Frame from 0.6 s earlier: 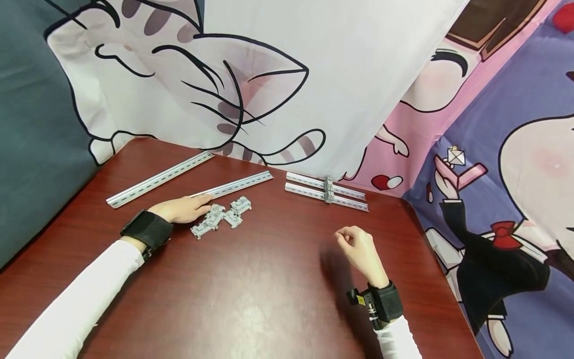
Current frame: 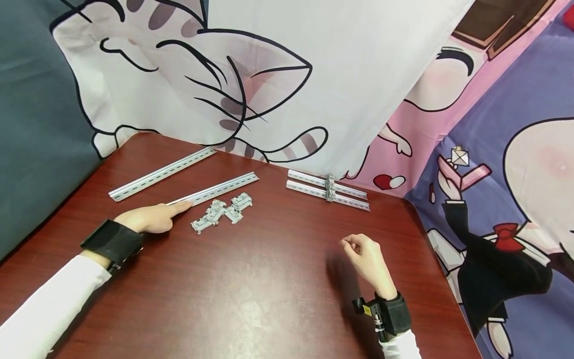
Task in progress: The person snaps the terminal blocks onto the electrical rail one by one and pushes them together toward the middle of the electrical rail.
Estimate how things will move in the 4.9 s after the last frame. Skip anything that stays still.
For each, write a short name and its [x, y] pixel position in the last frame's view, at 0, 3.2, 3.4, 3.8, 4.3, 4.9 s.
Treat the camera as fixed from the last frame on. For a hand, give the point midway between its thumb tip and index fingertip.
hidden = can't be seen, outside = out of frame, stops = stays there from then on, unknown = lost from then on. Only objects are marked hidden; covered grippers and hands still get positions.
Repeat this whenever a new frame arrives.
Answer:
slotted metal DIN rail: [209, 193] hidden [141, 301] [193, 280] [233, 257] [272, 239]
right hand: [335, 244] [324, 276] [324, 277] stops

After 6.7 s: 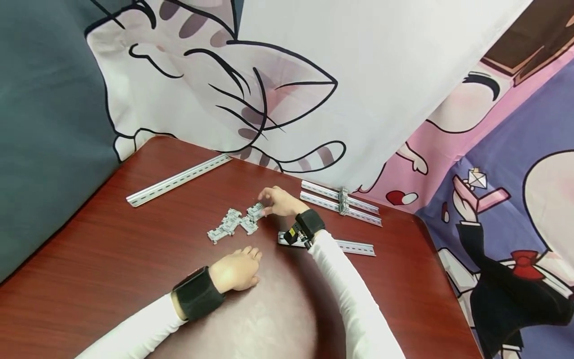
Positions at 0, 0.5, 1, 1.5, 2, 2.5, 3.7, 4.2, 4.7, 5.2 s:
gray terminal block: [257, 210] [257, 208] [289, 235] [288, 235] [285, 237] [282, 238] hidden [288, 235] stops
gray terminal block: [248, 225] [248, 225] [248, 225] [248, 225] [248, 225] [248, 225] [255, 233] [311, 229] [303, 236] [300, 236]
left hand: [252, 269] [259, 266] [273, 251] stops
right hand: [253, 209] [258, 210] [286, 233] [284, 238] [281, 237] [278, 229] [252, 233] [305, 229] [299, 236] [295, 240]

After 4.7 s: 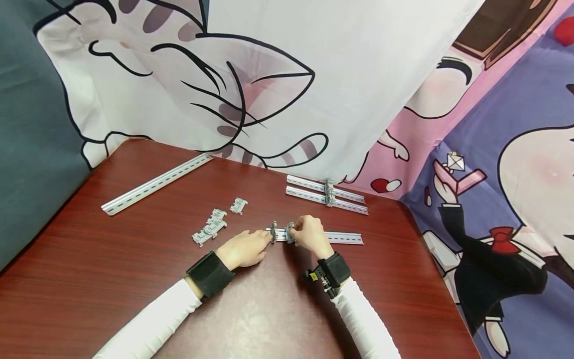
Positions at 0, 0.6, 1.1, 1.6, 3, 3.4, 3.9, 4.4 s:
gray terminal block: [239, 205] [239, 205] [239, 205] [239, 205] [236, 205] [235, 206] [300, 204] [326, 235]
left hand: [261, 245] [260, 245] [260, 247] [243, 220] [192, 241] [196, 242] [258, 250] [266, 249]
right hand: [285, 233] [281, 237] [280, 237] [281, 238] [222, 209] [227, 210] [297, 207] [324, 236]

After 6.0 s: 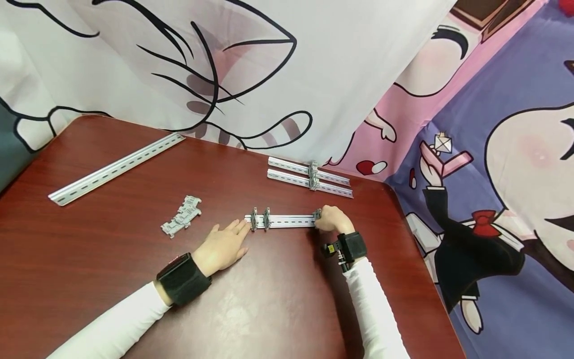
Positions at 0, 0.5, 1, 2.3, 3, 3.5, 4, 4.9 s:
gray terminal block: [266, 219] [266, 219] [266, 219] [274, 219] [288, 218] [298, 217] stops

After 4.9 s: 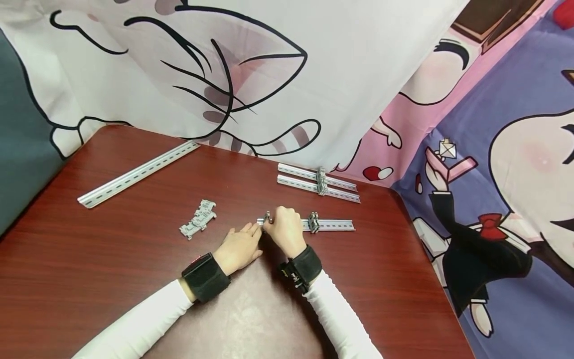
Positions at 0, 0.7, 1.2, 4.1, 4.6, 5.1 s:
slotted metal DIN rail: [306, 225] [306, 225] [306, 225] [320, 205] stops
gray terminal block: [268, 219] [296, 220] [307, 219] [322, 204] stops
right hand: [266, 225] [293, 224] [304, 225] [319, 211] [324, 224] [321, 233]

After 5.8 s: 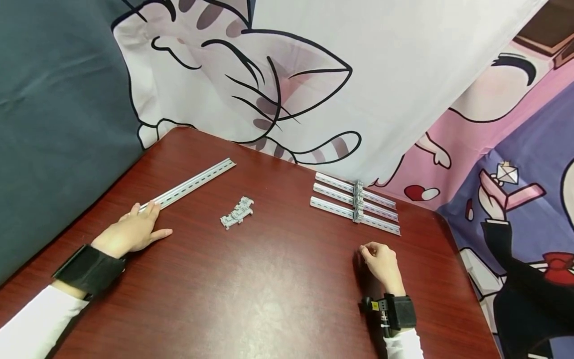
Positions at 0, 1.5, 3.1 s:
slotted metal DIN rail: [183, 189] [183, 234] [218, 271]
left hand: [156, 218] [167, 297] [211, 345]
right hand: [354, 248] [350, 253] [361, 262]

